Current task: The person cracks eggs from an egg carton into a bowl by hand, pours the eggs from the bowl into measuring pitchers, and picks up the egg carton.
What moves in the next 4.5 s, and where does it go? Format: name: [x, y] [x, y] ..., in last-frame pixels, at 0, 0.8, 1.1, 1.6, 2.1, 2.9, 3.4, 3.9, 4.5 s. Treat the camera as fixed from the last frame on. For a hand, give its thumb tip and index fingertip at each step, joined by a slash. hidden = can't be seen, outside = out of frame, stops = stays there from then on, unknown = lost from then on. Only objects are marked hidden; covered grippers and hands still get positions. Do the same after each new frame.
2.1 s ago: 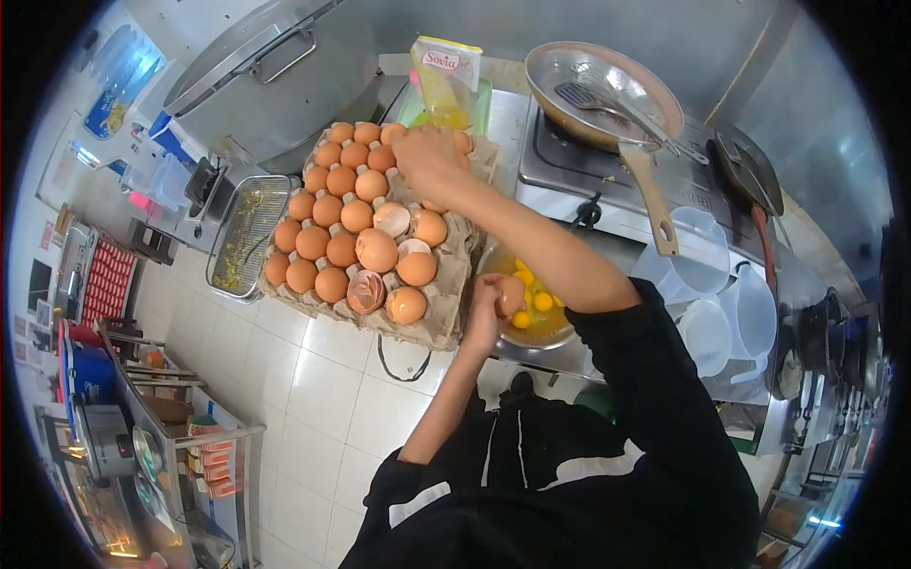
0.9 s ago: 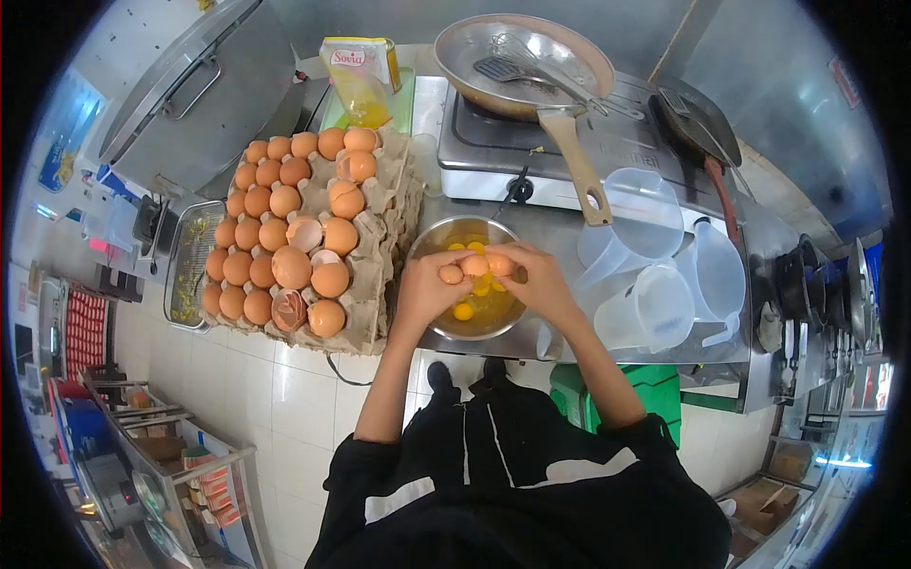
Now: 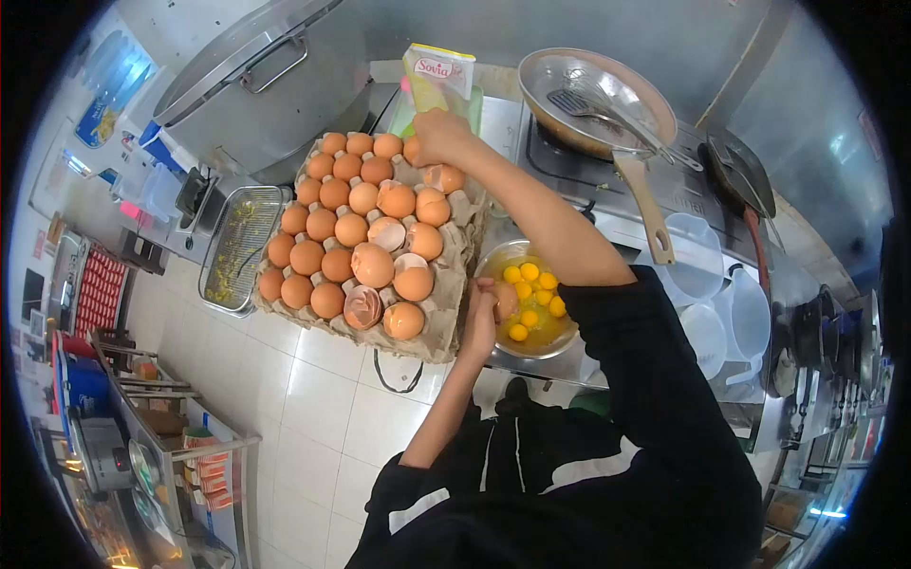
brown egg: [503, 300] [521, 295] [519, 297] [524, 299] [514, 298] [515, 298] [515, 298] [519, 286] [519, 296]
brown egg: [414, 149] [559, 296] [554, 294] [547, 286] [539, 286] [407, 169] stops
brown egg: [327, 299] [327, 299] [327, 299] [327, 299] [327, 299] [327, 299] [445, 287] [567, 275] [561, 292]
left hand: [488, 292]/[493, 284] [530, 281]/[525, 271] [547, 306]/[543, 288] [546, 303]/[541, 274] [531, 295]/[535, 272] [518, 291]/[490, 267] [502, 295]/[503, 287] [505, 276]/[523, 274] [531, 288]/[524, 275]
right hand: [415, 163]/[428, 142] [572, 289]/[568, 285] [555, 305]/[554, 284] [562, 303]/[554, 266] [556, 312]/[551, 274] [315, 298]/[318, 249] [313, 312]/[311, 278] [569, 286]/[589, 256] [583, 279]/[566, 274]

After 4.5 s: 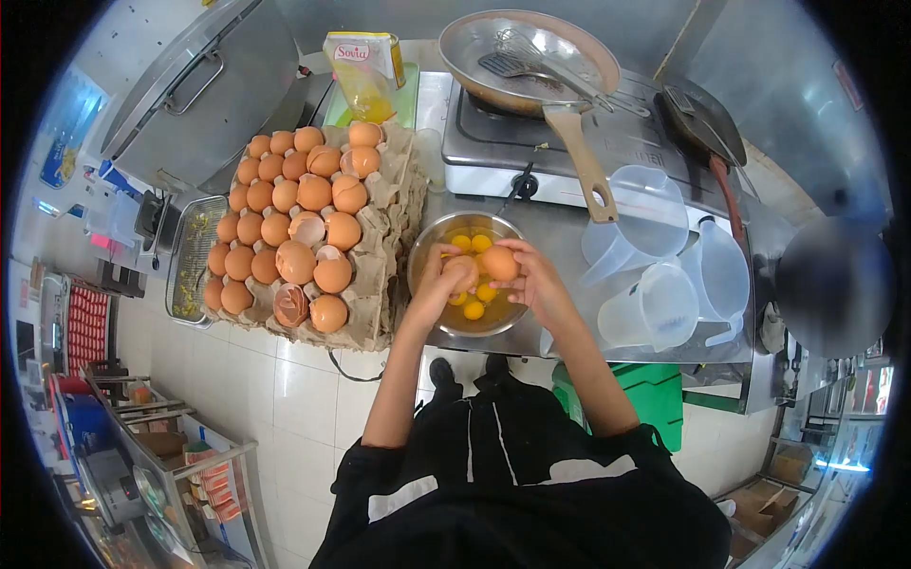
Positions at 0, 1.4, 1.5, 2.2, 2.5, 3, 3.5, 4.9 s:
brown egg: [460, 272] [355, 234] [295, 256] [259, 302] stops
brown egg: [498, 263] [408, 249] [342, 260] [352, 224] [424, 198] [491, 247] [493, 267] [513, 268]
brown egg: [266, 266] [266, 266] [266, 266] [266, 266] [265, 265] [321, 249] [467, 269] [479, 266]
left hand: [463, 263]/[457, 250] [355, 263]/[313, 225] [292, 282]/[255, 257] [251, 278]/[261, 258] [250, 275]/[265, 256] [324, 284]/[321, 220] [459, 261]/[474, 248] [485, 278]/[478, 250]
right hand: [517, 247]/[500, 243] [368, 257]/[348, 207] [309, 273]/[285, 225] [315, 240]/[310, 225] [384, 211]/[379, 197] [508, 225]/[480, 224] [496, 277]/[516, 244] [492, 278]/[486, 256]

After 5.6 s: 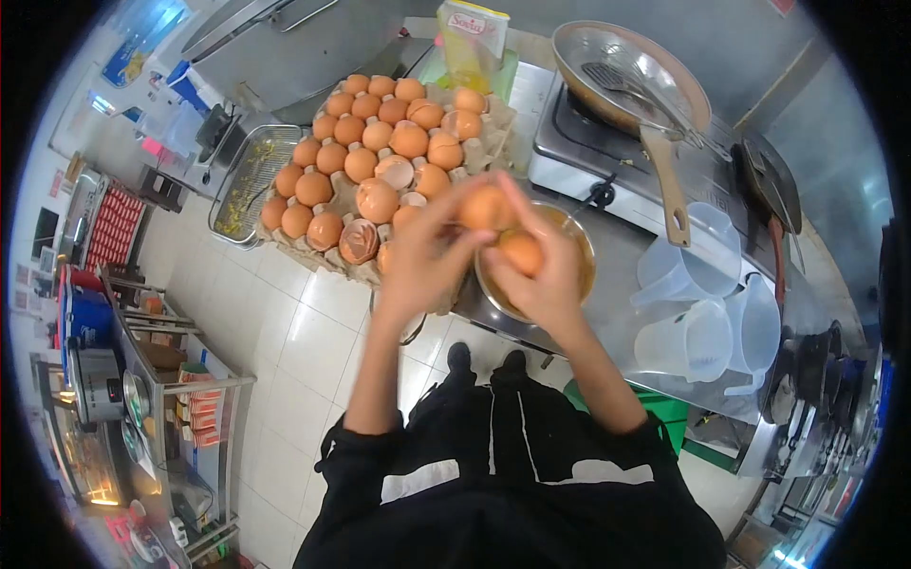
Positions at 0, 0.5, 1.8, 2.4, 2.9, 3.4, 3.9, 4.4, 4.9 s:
brown egg: [520, 253] [537, 242] [572, 254] [577, 264] [577, 269] [538, 282] [624, 281] [583, 283] [579, 253]
brown egg: [484, 208] [341, 197] stops
brown egg: [360, 165] [360, 165] [535, 256] [548, 252] [552, 238] [361, 164] stops
light brown egg: [377, 135] [377, 135] [377, 135] [377, 135] [377, 135] [377, 135] [378, 135] [531, 225] [536, 257]
left hand: [489, 236]/[481, 179] [343, 164]/[351, 139] [533, 239]/[543, 237] [555, 258]/[550, 236] [554, 256]/[563, 210] [353, 128]/[339, 104] [367, 143]/[388, 125] [540, 240]/[536, 194] [529, 244]/[540, 239]
right hand: [489, 256]/[501, 182] [505, 250]/[530, 151] [568, 260]/[588, 236] [556, 262]/[557, 239] [562, 262]/[572, 220] [508, 287]/[544, 205] [614, 265]/[634, 229] [603, 273]/[594, 264] [571, 256]/[591, 231]

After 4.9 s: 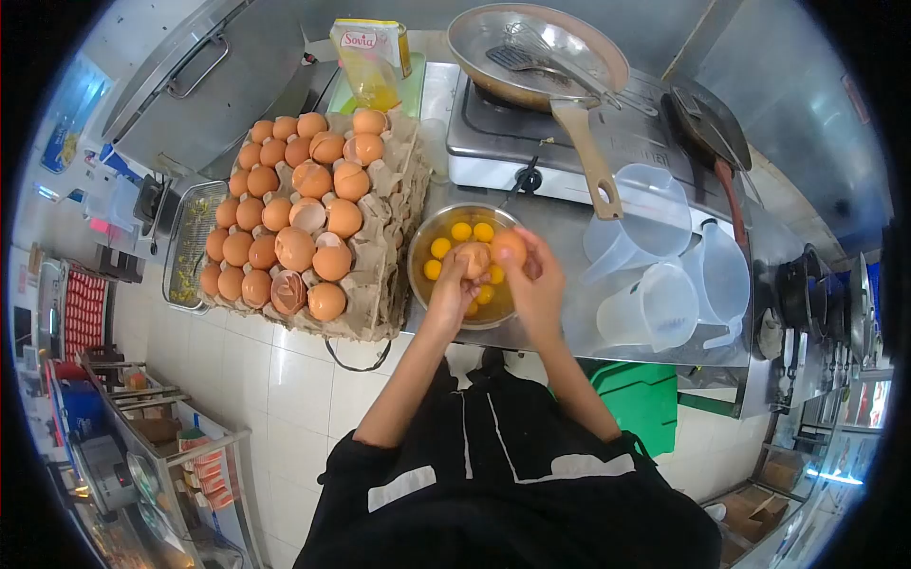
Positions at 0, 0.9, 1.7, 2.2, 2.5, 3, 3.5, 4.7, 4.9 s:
brown egg: [508, 249] [507, 265] [506, 252] [534, 261] [501, 268] [502, 246] [509, 250] [476, 252] [533, 265]
light brown egg: [471, 260] [486, 237] [285, 182] stops
dark brown egg: [299, 151] [299, 151] [299, 151] [262, 106] [448, 234] [471, 257] [479, 243] [278, 137] [293, 146]
left hand: [457, 252]/[469, 243] [478, 252]/[471, 209] [295, 161]/[301, 135] [275, 134]/[272, 104] [440, 236]/[448, 206] [457, 247]/[470, 241] [481, 253]/[472, 233] [294, 144]/[267, 122] [292, 133]/[299, 98]
right hand: [500, 255]/[517, 224] [487, 258]/[488, 213] [486, 237]/[488, 172] [541, 236]/[520, 222] [517, 257]/[507, 251] [495, 253]/[510, 221] [488, 255]/[479, 232] [448, 254]/[458, 177] [514, 248]/[529, 196]

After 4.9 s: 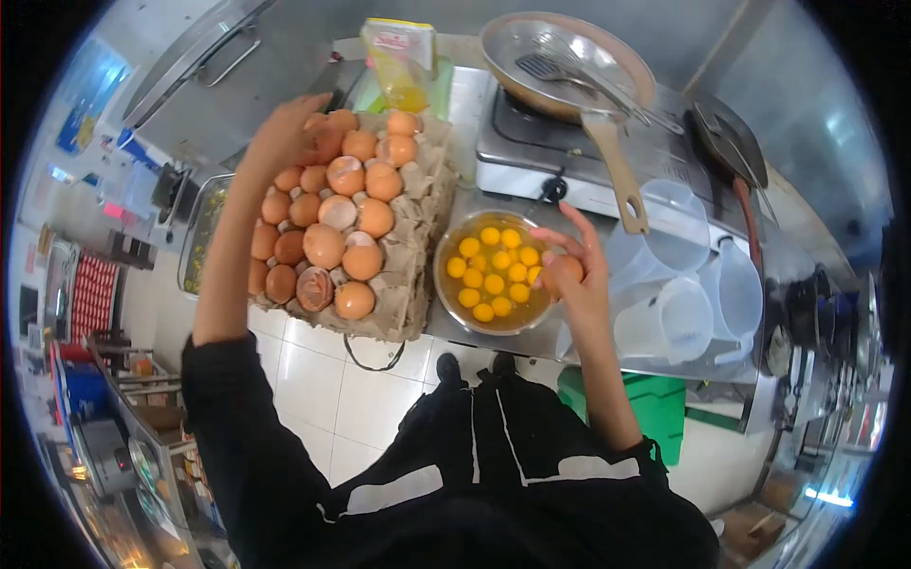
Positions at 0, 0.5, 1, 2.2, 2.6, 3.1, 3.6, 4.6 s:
brown egg: [564, 275] hidden hidden [487, 319] [505, 320] [522, 321] [530, 251] [547, 272]
brown egg: [342, 122] [344, 120] [344, 121] [200, 264] [238, 306] [404, 283] [500, 251] [513, 255]
left hand: [324, 129]/[332, 94] [326, 121]/[350, 108] [332, 124]/[351, 111] [175, 287]/[197, 244] [208, 330]/[232, 282] [367, 301]/[401, 265] [498, 250]/[501, 236] [513, 267]/[517, 226]
right hand: [546, 257]/[562, 207] [552, 341]/[539, 308] [554, 339]/[543, 304] [483, 303]/[424, 271] [445, 347]/[405, 303] [527, 314]/[514, 293] [523, 267]/[537, 230] [532, 274]/[526, 240]

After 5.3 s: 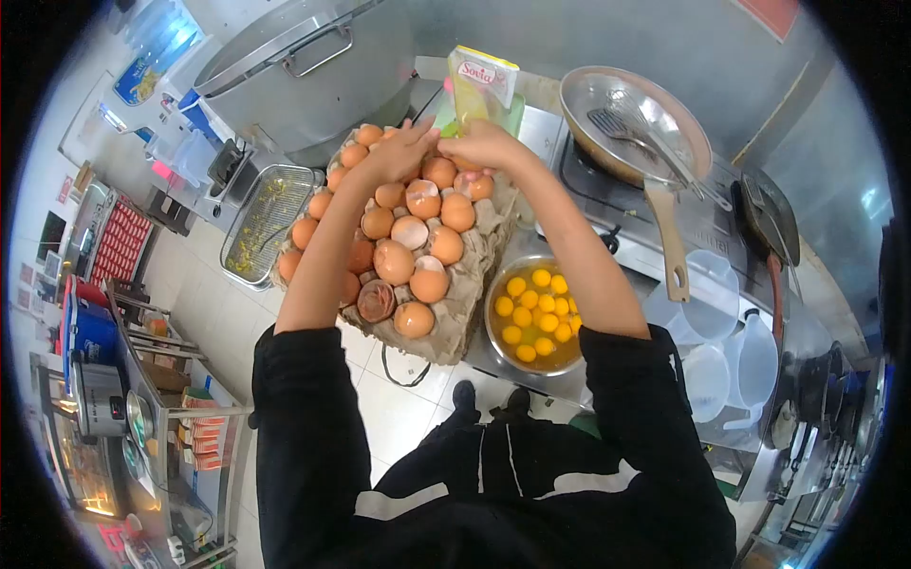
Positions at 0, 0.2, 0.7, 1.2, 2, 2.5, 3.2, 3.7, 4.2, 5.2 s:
brown egg: [467, 161] [496, 160] [559, 229] [580, 301] [616, 346] [602, 323] [572, 335] [584, 327] [490, 176] [579, 298]
brown egg: [476, 183] [450, 150] stops
brown egg: [395, 140] [395, 140] [395, 140] [395, 140] [483, 233] [544, 306] [547, 318] [560, 301] [461, 158] [412, 146]
left hand: [436, 136]/[427, 118] [371, 160]/[376, 139] [398, 134]/[400, 125] [382, 144]/[395, 122] [407, 133]/[398, 125] [526, 291]/[546, 295] [548, 320]/[539, 307] [551, 319]/[561, 281] [450, 180]/[435, 120] [300, 298]/[309, 258]
right hand: [436, 144]/[459, 160] [471, 140]/[474, 132] [541, 209]/[529, 178] [573, 281]/[561, 252] [624, 330]/[610, 314] [604, 326]/[604, 304] [558, 328]/[556, 303] [571, 323]/[574, 293] [462, 181]/[470, 138] [579, 267]/[554, 259]

